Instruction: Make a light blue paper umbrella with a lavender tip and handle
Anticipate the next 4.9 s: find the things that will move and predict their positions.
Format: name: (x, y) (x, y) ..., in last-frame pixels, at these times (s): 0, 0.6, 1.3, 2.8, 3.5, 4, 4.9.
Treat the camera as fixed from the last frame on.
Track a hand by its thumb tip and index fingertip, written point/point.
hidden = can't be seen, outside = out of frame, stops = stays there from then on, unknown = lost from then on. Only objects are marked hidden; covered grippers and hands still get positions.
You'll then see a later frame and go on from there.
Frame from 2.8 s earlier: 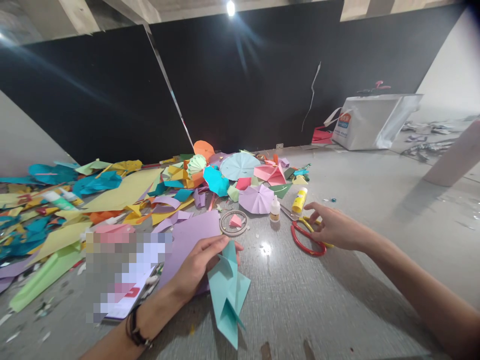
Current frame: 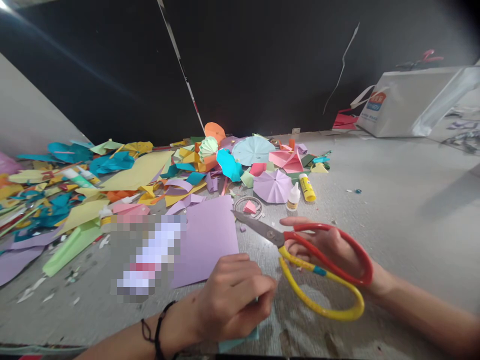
left hand: (265, 290)/(281, 299) (281, 293)/(282, 296) (274, 289)/(282, 298) (275, 291)/(282, 302) (278, 300)/(284, 310) (275, 296)/(282, 307) (276, 301)/(283, 303)

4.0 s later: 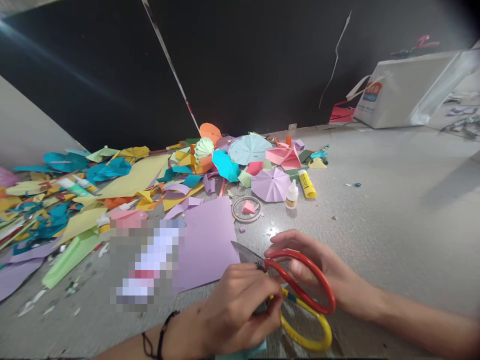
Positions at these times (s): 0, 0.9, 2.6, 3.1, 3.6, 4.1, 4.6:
folded light blue paper: (241, 351) (243, 352) (232, 338) (233, 317) stops
scissors with red and yellow handles: (285, 281) (286, 282) hidden (333, 208) (331, 215) (347, 211) (347, 211)
left hand: (276, 298)/(283, 308) (277, 303)/(283, 305) (265, 275)/(269, 281) (262, 248)/(257, 256) (265, 250)/(259, 258) stops

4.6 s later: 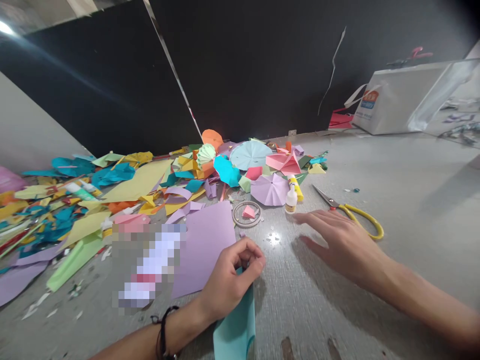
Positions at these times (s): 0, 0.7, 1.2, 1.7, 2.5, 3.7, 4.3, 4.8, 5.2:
folded light blue paper: (235, 320) (238, 341) (236, 311) (236, 321) (236, 324) (253, 314) (251, 319) (247, 314) (251, 322)
left hand: (267, 257)/(261, 265) (275, 284)/(276, 287) (269, 267)/(263, 267) (261, 266)/(264, 268) (262, 270)/(262, 275) (278, 313)/(287, 322) (275, 325)/(277, 324) (272, 315)/(279, 314) (279, 325)/(287, 324)
right hand: (306, 235)/(297, 227) (281, 270)/(271, 253) (280, 260)/(270, 251) (295, 285)/(270, 245) (300, 322)/(274, 249) (294, 309)/(283, 299) (293, 320)/(280, 305) (292, 316)/(282, 302) (294, 316)/(283, 301)

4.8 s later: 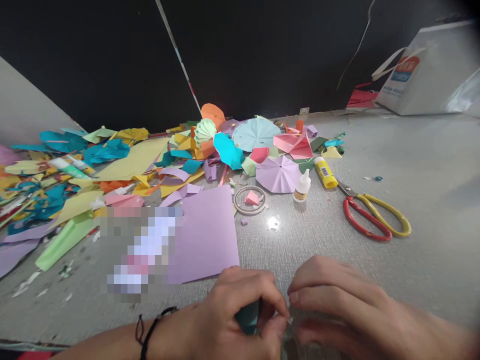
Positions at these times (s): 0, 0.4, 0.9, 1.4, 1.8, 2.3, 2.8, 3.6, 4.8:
folded light blue paper: (248, 320) (253, 327) (256, 326) (255, 325) (244, 313) (232, 331) (234, 327) (234, 323) (240, 330)
left hand: (278, 321)/(289, 326) (285, 332)/(297, 337) (280, 329)/(287, 338) (275, 322)/(286, 329) (282, 299)/(282, 300) (291, 281)/(292, 262) (289, 295)/(285, 256) (275, 323)/(284, 257) (299, 332)/(293, 283)
right hand: (307, 331)/(294, 311) (311, 334)/(295, 311) (309, 335)/(292, 313) (313, 337)/(294, 313) (315, 305)/(298, 312) (306, 286)/(291, 281) (306, 295)/(284, 291) (309, 302)/(294, 311) (311, 311)/(310, 328)

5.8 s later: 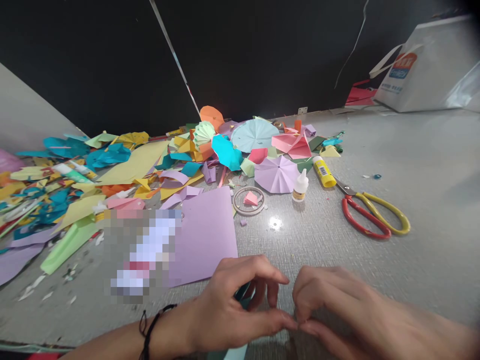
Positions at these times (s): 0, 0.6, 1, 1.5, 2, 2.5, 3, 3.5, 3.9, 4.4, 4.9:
folded light blue paper: (238, 334) (238, 336) (238, 337) (245, 317) (242, 331) (243, 333) (235, 339) (231, 320) (231, 321) (232, 333) (234, 319)
left hand: (297, 334)/(289, 289) (296, 331)/(288, 290) (296, 328)/(289, 294) outside/(293, 333) outside/(277, 341) outside/(281, 340) (296, 308)/(281, 310) (277, 271)/(277, 260) (287, 291)/(278, 263) (296, 305)/(284, 287) (270, 252)/(263, 262)
right hand: (308, 315)/(306, 330) (314, 333)/(298, 331) (313, 312)/(311, 331) (314, 285)/(311, 297) (308, 350)/(289, 354) (305, 351)/outside (302, 294)/(297, 307) (296, 268)/(295, 276) (300, 267)/(293, 271) (290, 280)/(288, 281) (297, 272)/(287, 282)

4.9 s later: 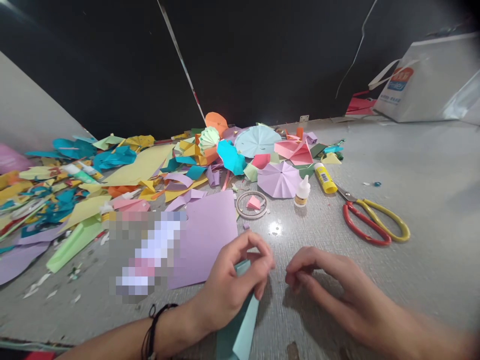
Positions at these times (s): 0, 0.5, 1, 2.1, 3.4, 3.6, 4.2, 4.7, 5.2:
folded light blue paper: (239, 318) (240, 296) (242, 297) (242, 297) (248, 304) (267, 280) (283, 258) (290, 264) (292, 255)
left hand: (274, 254)/(267, 264) (245, 219)/(251, 230) (249, 219)/(250, 213) (254, 255)/(261, 236) (257, 264)/(266, 250) (258, 252)/(262, 242) (280, 268)/(279, 257) (284, 274)/(277, 245) (271, 255)/(264, 249)
right hand: (299, 274)/(290, 284) (301, 278)/(292, 286) (302, 280)/(293, 288) (301, 283)/(294, 291) (296, 347)/(261, 332) (293, 304)/(271, 305) (297, 275)/(276, 269) (290, 264)/(298, 274) (300, 248)/(305, 260)

